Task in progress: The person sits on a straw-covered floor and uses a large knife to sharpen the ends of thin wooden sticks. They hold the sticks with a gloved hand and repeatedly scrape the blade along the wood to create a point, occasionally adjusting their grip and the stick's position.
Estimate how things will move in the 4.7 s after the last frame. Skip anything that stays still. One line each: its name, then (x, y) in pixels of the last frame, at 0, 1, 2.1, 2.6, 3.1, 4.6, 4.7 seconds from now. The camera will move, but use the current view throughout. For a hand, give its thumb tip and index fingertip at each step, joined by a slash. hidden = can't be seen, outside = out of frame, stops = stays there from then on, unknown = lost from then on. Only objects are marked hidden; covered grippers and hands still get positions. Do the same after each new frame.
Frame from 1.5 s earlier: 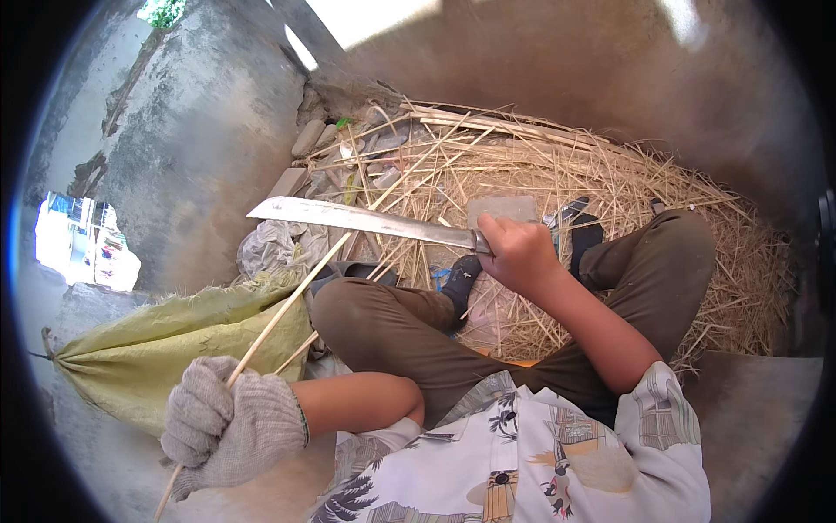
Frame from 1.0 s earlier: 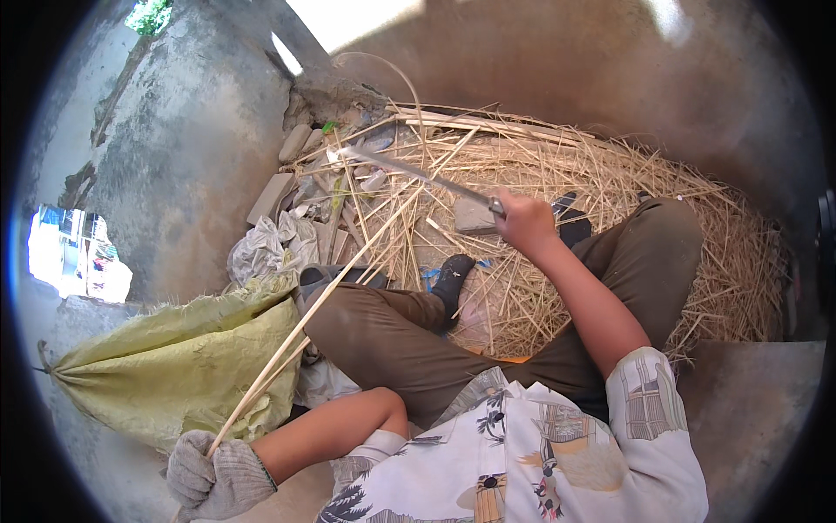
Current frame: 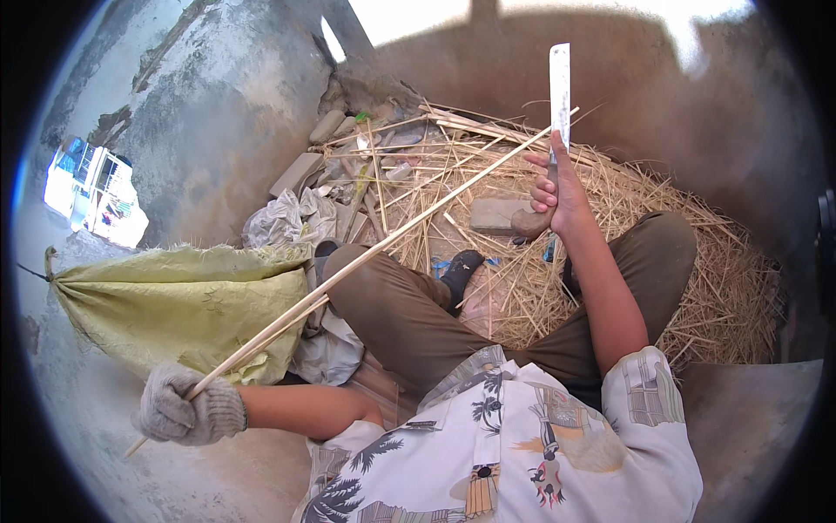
large knife: (559, 131) (650, 118) (446, 125) (432, 138) (418, 156) (461, 142) (472, 143)
thin wooden stick: (372, 251) (538, 167) (325, 170) (349, 200) (366, 200) (354, 261) (355, 268)
left hand: (135, 430)/(173, 436) (514, 158)/(506, 135) (217, 234)/(295, 194) (211, 365)/(280, 298) (266, 416)/(315, 322) (224, 452)/(264, 433) (223, 458)/(264, 440)
right hand: (549, 135)/(534, 161) (605, 124)/(596, 140) (472, 213)/(488, 222) (467, 226)/(486, 224) (479, 229)/(492, 222) (509, 203)/(518, 204) (514, 200)/(523, 203)

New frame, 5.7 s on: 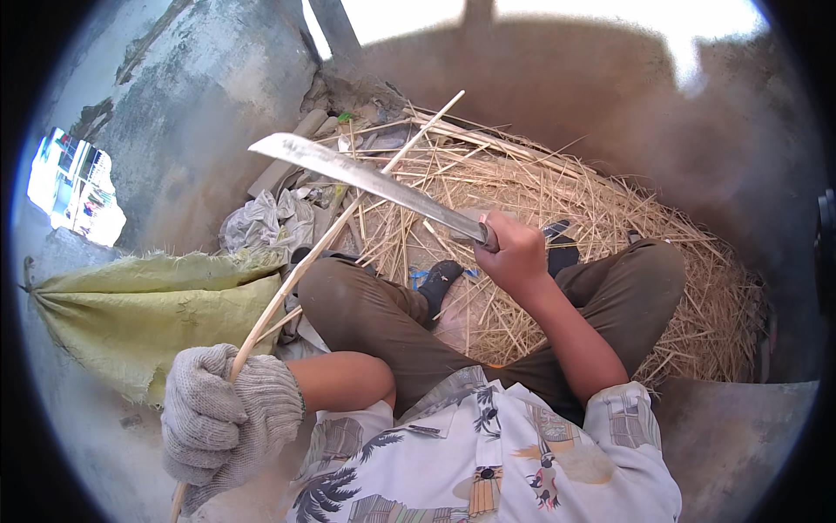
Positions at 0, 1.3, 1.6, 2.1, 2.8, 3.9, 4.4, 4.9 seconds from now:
large knife: (392, 192) (565, 171) (564, 174) (567, 180) (547, 187) (548, 191) (542, 189) (540, 187)
thin wooden stick: (313, 255) (290, 242) (319, 317) (346, 316) (369, 313) (369, 313) hidden hidden
bunch of thin wooden sticks: hidden hidden hidden (404, 302) (400, 290) (402, 284) (378, 282) (319, 241)
left hand: (185, 507)/(223, 471) (207, 292)/(242, 277) (311, 302)/(322, 306) (332, 325)/(351, 316) (411, 323)/(404, 321) (412, 322)/(401, 322) (373, 312)/(371, 311) (307, 284)/(306, 283)
right hand: (480, 228)/(492, 228) (541, 202)/(551, 212) (538, 205)/(549, 216) (548, 211)/(559, 222) (533, 222)/(545, 230) (535, 223)/(547, 231) (533, 224)/(546, 232) (527, 220)/(540, 229)

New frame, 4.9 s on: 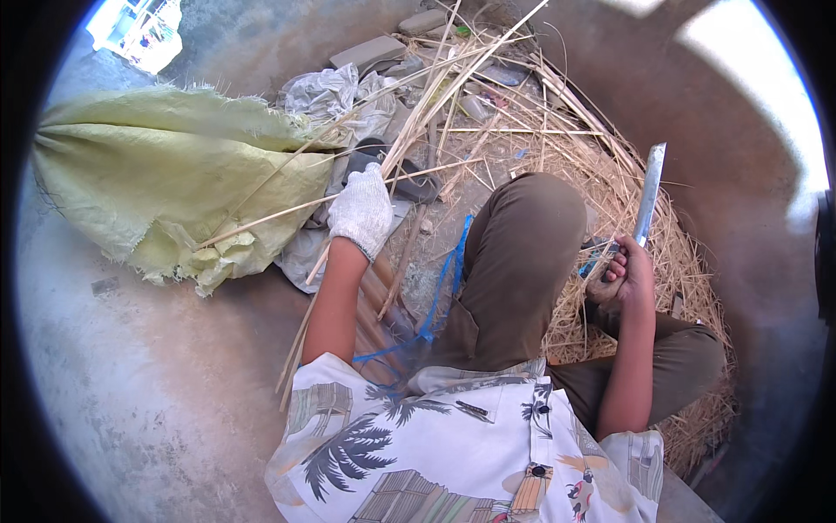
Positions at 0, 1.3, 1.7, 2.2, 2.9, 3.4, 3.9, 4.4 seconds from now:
large knife: (645, 213) (631, 213) (629, 213) (626, 211) stops
bunch of thin wooden sticks: (402, 144) (398, 184) (414, 216) (355, 172) (392, 175) (400, 172) (396, 177) (365, 168)
blue plastic strap: (440, 288) (440, 288) (440, 288) (440, 288) (440, 288) (440, 288) (440, 288) (427, 264)
left hand: (371, 186)/(368, 184) (429, 246)/(410, 209) (435, 270)/(429, 269) (350, 176)/(326, 157) (418, 248)/(394, 252) (454, 238)/(446, 235) (453, 251)/(453, 257) (385, 208)/(375, 212)
right hand: (618, 234)/(624, 250) (608, 238)/(615, 251) (607, 238)/(615, 252) (606, 240)/(612, 252) (605, 236)/(613, 249) (604, 239)/(610, 251) stops

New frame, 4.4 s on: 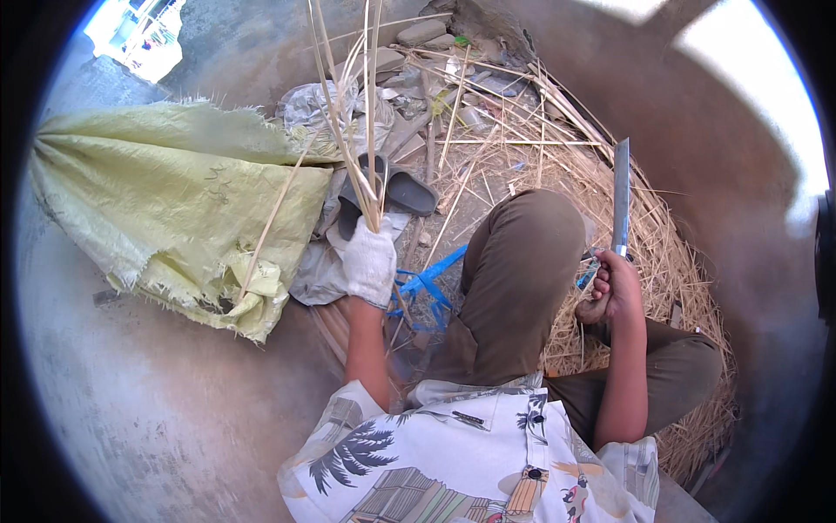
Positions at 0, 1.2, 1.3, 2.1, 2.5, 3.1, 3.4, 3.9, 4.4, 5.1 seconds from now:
large knife: (620, 220) (611, 216) (614, 215) (608, 213) (614, 212) (432, 172) (325, 210) (402, 126) (649, 139) (723, 189)
bunch of thin wooden sticks: (363, 183) (412, 193) (410, 167) (435, 189) (261, 82) (155, 52) (127, 90) (187, 178) (358, 197) (437, 194)
yellow woven sack: (189, 209) (187, 244) (188, 239) (190, 215) (170, 189) (198, 165) (197, 175) (249, 190) (191, 215) (191, 215)
left hand: (383, 222)/(374, 226) (403, 233)/(397, 231) (407, 207)/(398, 207) (435, 185)/(436, 193) (267, 19)/(284, 25) unknown
right hand: (598, 250)/(604, 261) (595, 249)/(601, 261) (596, 248)/(604, 261) (592, 246)/(597, 256) (594, 243)/(602, 255) (528, 274)/(545, 285) (458, 239)/(468, 230) (476, 161)/(478, 158) (676, 199)/(683, 207) (702, 248)/(712, 269)

